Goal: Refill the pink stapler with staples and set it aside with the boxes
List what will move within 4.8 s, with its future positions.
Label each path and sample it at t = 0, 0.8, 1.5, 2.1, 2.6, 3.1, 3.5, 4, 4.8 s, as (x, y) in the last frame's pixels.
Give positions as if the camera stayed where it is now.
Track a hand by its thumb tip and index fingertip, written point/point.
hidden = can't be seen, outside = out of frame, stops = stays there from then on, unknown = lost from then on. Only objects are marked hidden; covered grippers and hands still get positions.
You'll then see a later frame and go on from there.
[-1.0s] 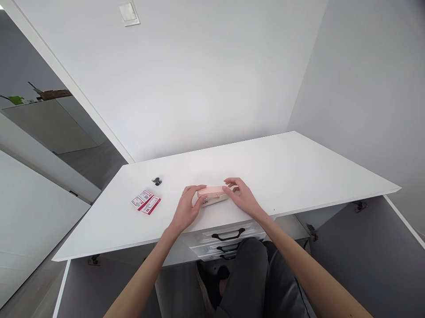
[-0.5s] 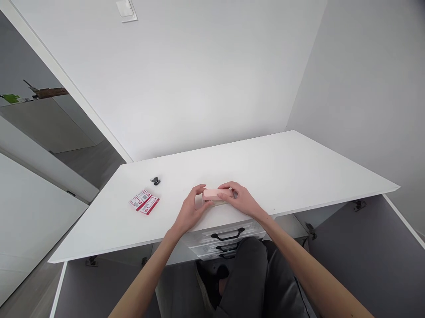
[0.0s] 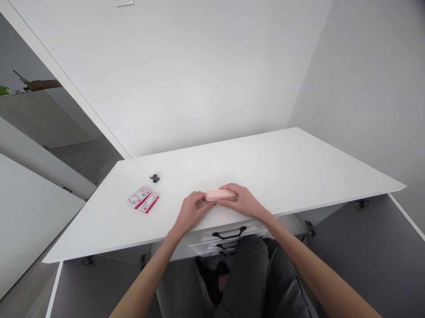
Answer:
pink stapler: (220, 196) (226, 191) (228, 193) (228, 194) (223, 190) (218, 190) (218, 190) (217, 191) (223, 186)
red and white staple box: (149, 202) (149, 202) (149, 202) (149, 202) (149, 202) (149, 202) (150, 206) (159, 207) (159, 207)
left hand: (214, 201)/(213, 201) (228, 201)/(224, 203) (232, 203)/(225, 205) (228, 202)/(224, 200) (220, 196)/(218, 191) (153, 207)/(145, 201) (152, 210)/(144, 207) (205, 210)/(204, 190) (224, 193)/(223, 192)
right hand: (218, 202)/(218, 193) (225, 188)/(222, 186) (224, 194)/(226, 192) (223, 198)/(223, 191) (238, 187)/(240, 176) (242, 186)/(243, 178) (238, 189)/(238, 182) (220, 192)/(220, 185) (227, 186)/(223, 182)

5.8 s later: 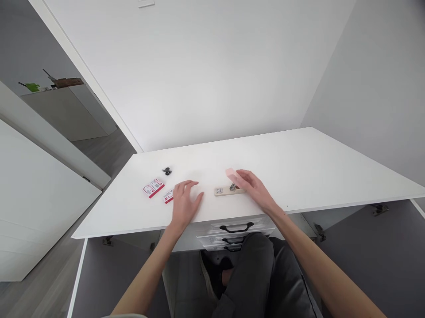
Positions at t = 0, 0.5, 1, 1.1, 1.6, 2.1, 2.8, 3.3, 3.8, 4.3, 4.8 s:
red and white staple box: (169, 196) (178, 201) (202, 201) (210, 201) (217, 196) (221, 196) (226, 192) (225, 192) (226, 194) (226, 204) (190, 190)
left hand: (201, 193)/(198, 184) (183, 201)/(178, 198) (205, 201)/(202, 194) (214, 202)/(209, 194) (222, 199)/(214, 191) (229, 201)/(219, 191) (216, 198)/(216, 189) (213, 200)/(216, 193) (219, 203)/(219, 198) (225, 213)/(223, 201) (187, 194)/(185, 190)
right hand: (239, 178)/(236, 172) (251, 171)/(244, 173) (255, 181)/(253, 185) (251, 183)/(250, 190) (239, 189)/(241, 196) (233, 195)/(229, 195) (237, 192)/(234, 191) (236, 199)/(233, 199) (237, 194)/(238, 194) (234, 202)/(226, 192) (234, 203)/(227, 188)

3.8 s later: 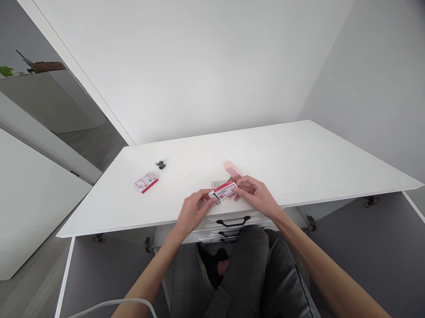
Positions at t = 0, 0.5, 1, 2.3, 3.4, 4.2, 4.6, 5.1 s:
red and white staple box: (224, 189) (223, 200) (185, 185) (157, 184) stops
left hand: (216, 199)/(215, 193) (222, 209)/(220, 196) (182, 189)/(179, 184) (212, 192)/(213, 194) (208, 179)/(210, 176) (227, 179)/(229, 177) (226, 179)/(229, 177) (229, 182)/(229, 180)
right hand: (235, 189)/(236, 188) (231, 196)/(222, 187) (232, 198)/(224, 183) (238, 188)/(235, 194) (235, 181)/(236, 168) (236, 181)/(234, 177) stops

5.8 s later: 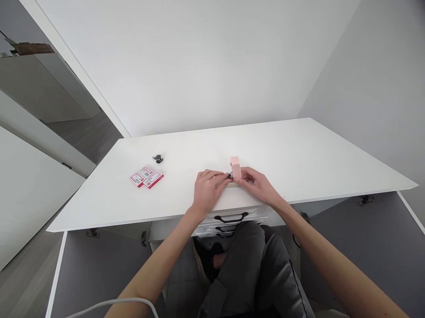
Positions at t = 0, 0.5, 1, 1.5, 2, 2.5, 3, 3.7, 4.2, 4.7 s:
red and white staple box: (154, 179) (154, 179) (154, 179) (154, 179) (154, 179) (156, 179) (202, 179) (235, 177) stops
pair of red and white staple boxes: (141, 176) (141, 176) (141, 176) (141, 176) (141, 176) (141, 176) (141, 176) (141, 176) (148, 175) (184, 179)
left hand: (229, 180)/(229, 176) (226, 178)/(226, 176) (223, 176)/(223, 171) (218, 182)/(230, 164) (216, 183)/(226, 166) (167, 186)/(159, 175) (203, 198)/(202, 180) (178, 180)/(175, 169) (155, 176)/(143, 168) (189, 184)/(181, 170)
right hand: (236, 179)/(233, 174) (236, 178)/(233, 174) (234, 178)/(232, 175) (235, 178)/(233, 174) (235, 180)/(233, 173) (239, 176)/(245, 172) (234, 182)/(241, 168) (241, 171)/(242, 166) stops

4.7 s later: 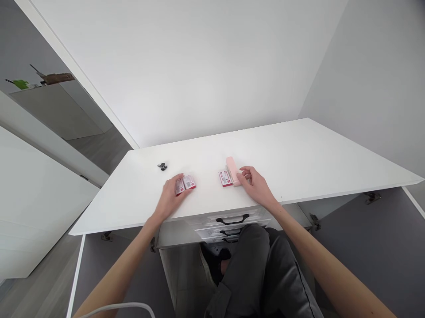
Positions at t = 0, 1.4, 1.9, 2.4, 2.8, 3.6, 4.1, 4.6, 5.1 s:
pair of red and white staple boxes: (185, 184) (224, 172) stops
small black binder clips: (163, 166) (163, 166) (163, 166) (163, 166) (164, 167) (221, 163) stops
left hand: (190, 188)/(183, 176) (235, 189)/(222, 158) (224, 183)/(215, 161) (227, 185)/(217, 161) (172, 169)/(165, 161) (214, 158)/(223, 161) (192, 166)/(191, 161) (170, 175)/(173, 168) (170, 176)/(172, 168)
right hand: (238, 174)/(240, 171) (240, 171)/(240, 170) (239, 173)/(238, 170) (238, 173)/(238, 172) (238, 173)/(238, 173) (238, 173)/(238, 172) (239, 172)/(240, 170) (185, 197)/(184, 183) (191, 174)/(201, 164)

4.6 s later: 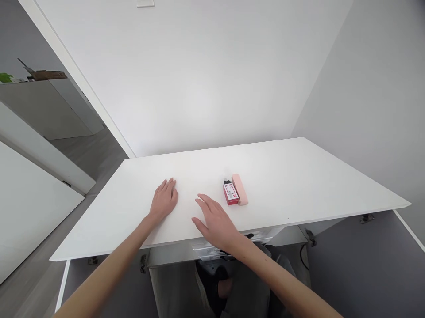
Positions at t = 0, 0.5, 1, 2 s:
pink stapler: (240, 189) (240, 189) (244, 189) (312, 181)
red and white staple box: (232, 201) (232, 201) (236, 200) (305, 192)
pair of red and white staple boxes: (230, 192) (230, 192) (235, 192) (303, 183)
small black binder clips: (227, 181) (227, 181) (231, 181) (292, 174)
right hand: (194, 218)/(193, 201) (196, 189)/(206, 178) (205, 186)/(215, 175) (268, 174)/(273, 166)

